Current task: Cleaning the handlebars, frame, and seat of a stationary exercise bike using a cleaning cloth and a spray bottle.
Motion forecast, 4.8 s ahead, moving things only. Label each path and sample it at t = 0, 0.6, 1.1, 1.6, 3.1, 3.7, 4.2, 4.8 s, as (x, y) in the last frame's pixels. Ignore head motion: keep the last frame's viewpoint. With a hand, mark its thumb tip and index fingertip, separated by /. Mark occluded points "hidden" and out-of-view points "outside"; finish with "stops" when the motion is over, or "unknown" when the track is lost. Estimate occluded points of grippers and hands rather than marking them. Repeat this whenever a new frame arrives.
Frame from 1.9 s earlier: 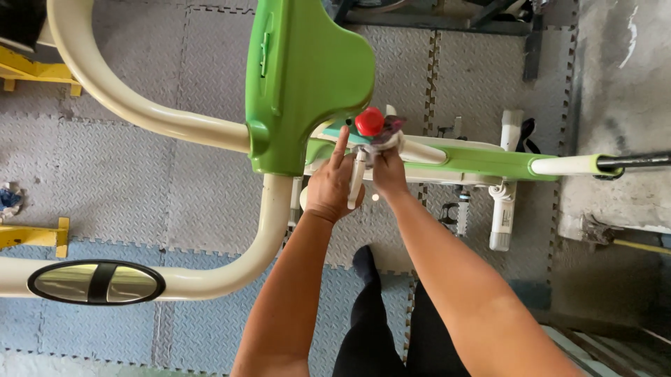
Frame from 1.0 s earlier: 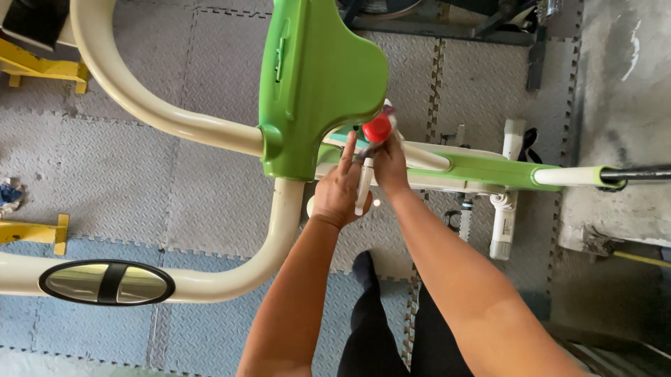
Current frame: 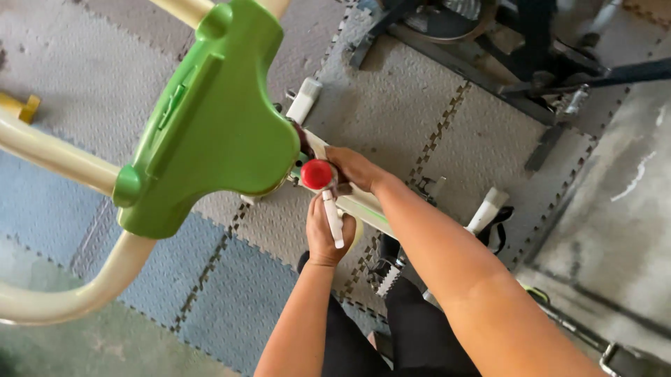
pale yellow pump spray bottle: (338, 224) (362, 219) (362, 220) (370, 229) (332, 255) (330, 258) (329, 263) (372, 270)
white and purple cleaning cloth: (310, 147) (326, 154) (330, 159) (327, 152) (372, 180) (378, 193) (395, 217) (351, 198)
left hand: (345, 217)/(335, 192) (363, 209)/(352, 190) (364, 208)/(355, 192) (372, 212)/(362, 198) (344, 239)/(349, 222) (345, 244)/(348, 226) (344, 249)/(347, 231) (376, 238)/(368, 227)
right hand: (323, 152)/(313, 164) (327, 154)/(324, 169) (342, 163)/(341, 180) (339, 154)/(334, 170) (338, 188)/(356, 170) (361, 198)/(358, 197) (385, 217)/(386, 206) (357, 189)/(349, 205)

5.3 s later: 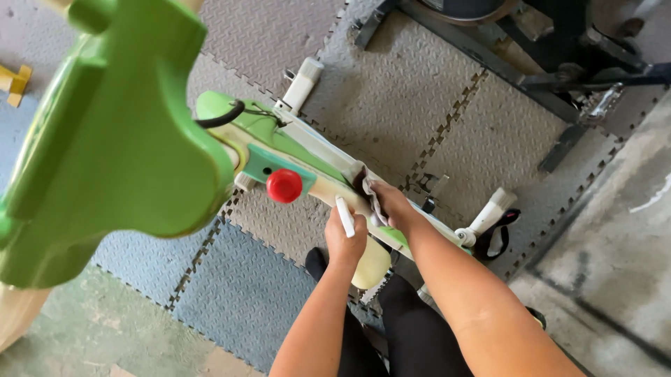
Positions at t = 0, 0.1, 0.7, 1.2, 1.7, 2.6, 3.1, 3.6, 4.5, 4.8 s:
pale yellow pump spray bottle: (365, 251) (365, 248) (356, 248) (329, 247) (303, 250) (302, 256) (310, 258) (297, 253) (265, 235) (268, 238)
white and purple cleaning cloth: (367, 191) (355, 181) (374, 183) (347, 180) (355, 184) (388, 208) (370, 171) (394, 229) (317, 189) (317, 194)
left hand: (358, 217)/(350, 212) (357, 214)/(350, 210) (354, 218)/(343, 207) (336, 232)/(331, 210) (313, 241)/(318, 219) (315, 247)/(320, 227) (319, 251)/(324, 230) (317, 247)/(327, 225) (283, 230)/(287, 209) (283, 233)/(291, 205)
right hand: (371, 183)/(364, 187) (360, 175)/(353, 180) (372, 179)/(366, 178) (348, 184)/(342, 176) (343, 194)/(347, 178) (380, 214)/(393, 205) (349, 193)/(356, 185) (386, 240)/(391, 231) (336, 192)/(335, 187) (348, 200)/(340, 182)

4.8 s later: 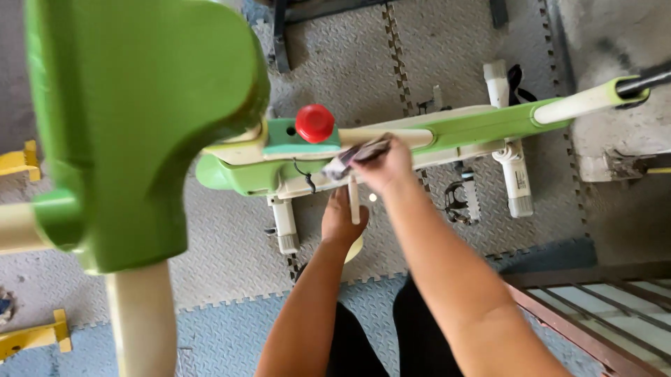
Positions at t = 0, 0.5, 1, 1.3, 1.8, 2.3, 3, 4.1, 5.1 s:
pale yellow pump spray bottle: (354, 225) (346, 223) (316, 229) (328, 232) (338, 241) (335, 237) (297, 250) (288, 261) (292, 256)
white and purple cleaning cloth: (359, 157) (377, 157) (310, 160) (371, 157) (404, 168) (394, 164) (327, 191) (335, 210) (307, 186)
left hand: (362, 209)/(348, 184) (352, 208)/(340, 187) (324, 214)/(308, 195) (335, 215)/(322, 198) (345, 226)/(334, 210) (344, 224)/(335, 210) (306, 236)/(299, 217) (299, 239)/(287, 233) (305, 233)/(290, 226)
right hand: (385, 135)/(366, 131) (408, 138)/(391, 134) (350, 136)/(323, 130) (400, 136)/(380, 127) (379, 183)/(376, 160) (383, 186)/(377, 168) (320, 206)/(309, 187) (331, 221)/(320, 212) (313, 207)/(301, 198)

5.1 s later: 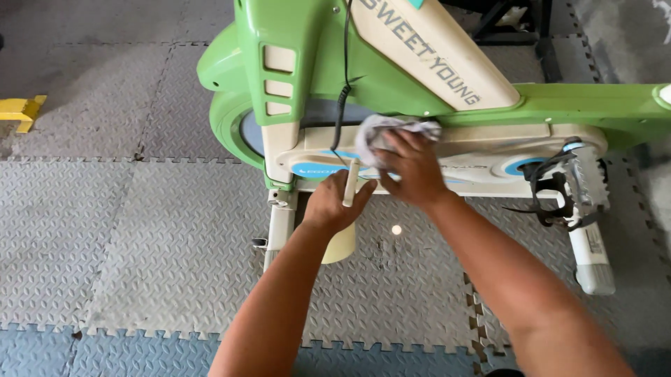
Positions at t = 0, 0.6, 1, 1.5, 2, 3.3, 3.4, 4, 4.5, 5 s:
pale yellow pump spray bottle: (343, 220) (341, 224) (349, 221) (352, 223) (396, 219) (418, 269) (436, 284) (652, 375) (608, 239) (552, 207)
white and purple cleaning cloth: (392, 138) (438, 132) (361, 156) (438, 152) (503, 137) (457, 213) (457, 246) outside outside (567, 126)
left hand: (374, 188)/(357, 174) (369, 190)/(352, 179) (375, 193)/(357, 186) (382, 191)/(367, 180) (437, 190)/(416, 185) (469, 245)/(446, 238) (483, 256)/(463, 244) outside/(670, 280) (656, 195)/(621, 186) (592, 173)/(572, 165)
right hand: (387, 173)/(378, 152) (436, 159)/(423, 142) (369, 187)/(357, 175) (444, 177)/(437, 163) (471, 150)/(476, 138) (439, 235)/(441, 215) (462, 258)/(457, 244) outside outside (546, 140)/(535, 125)

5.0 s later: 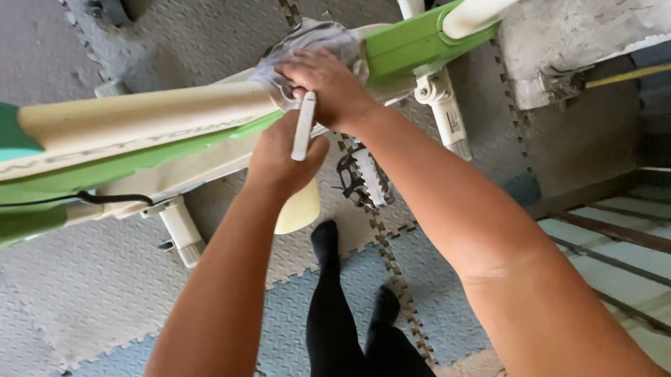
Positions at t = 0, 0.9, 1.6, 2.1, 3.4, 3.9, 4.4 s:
pale yellow pump spray bottle: (298, 183) (303, 195) (315, 192) (315, 196) (329, 214) (386, 168) (568, 74)
white and purple cleaning cloth: (312, 58) (400, 43) (414, 87) (404, 118) (418, 138) outside outside
left hand: (320, 138)/(311, 125) (326, 161)/(314, 143) (341, 169)/(335, 150) (340, 176)/(334, 157) (369, 177)/(368, 144) (513, 98)/outside outside
right hand: (296, 86)/(286, 65) (379, 75)/(372, 43) (392, 108)/(392, 102) (406, 117)/(403, 105) (464, 128)/(448, 113) outside outside

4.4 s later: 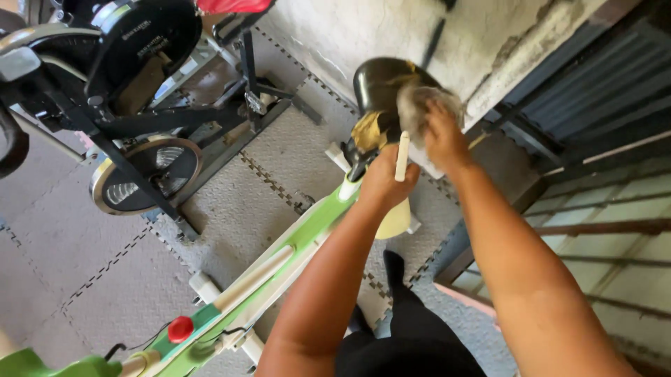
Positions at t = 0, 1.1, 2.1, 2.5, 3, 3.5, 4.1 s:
pale yellow pump spray bottle: (395, 199) (401, 185) (407, 180) (387, 190) (360, 193) (378, 190) (466, 161)
white and purple cleaning cloth: (428, 109) (388, 92) (415, 99) (419, 121) (367, 104) (406, 98) (441, 64)
left hand: (413, 165)/(404, 158) (407, 146)/(378, 118) (409, 142)/(391, 120) (388, 153)/(366, 127) (361, 156)/(336, 133) (374, 151)/(348, 128) (465, 129)/(425, 96)
right hand: (437, 120)/(435, 108) (385, 116)/(373, 98) (417, 130)/(404, 109) (410, 142)/(404, 126) (377, 119)/(365, 111) (412, 109)/(404, 99) (454, 69)/(447, 50)

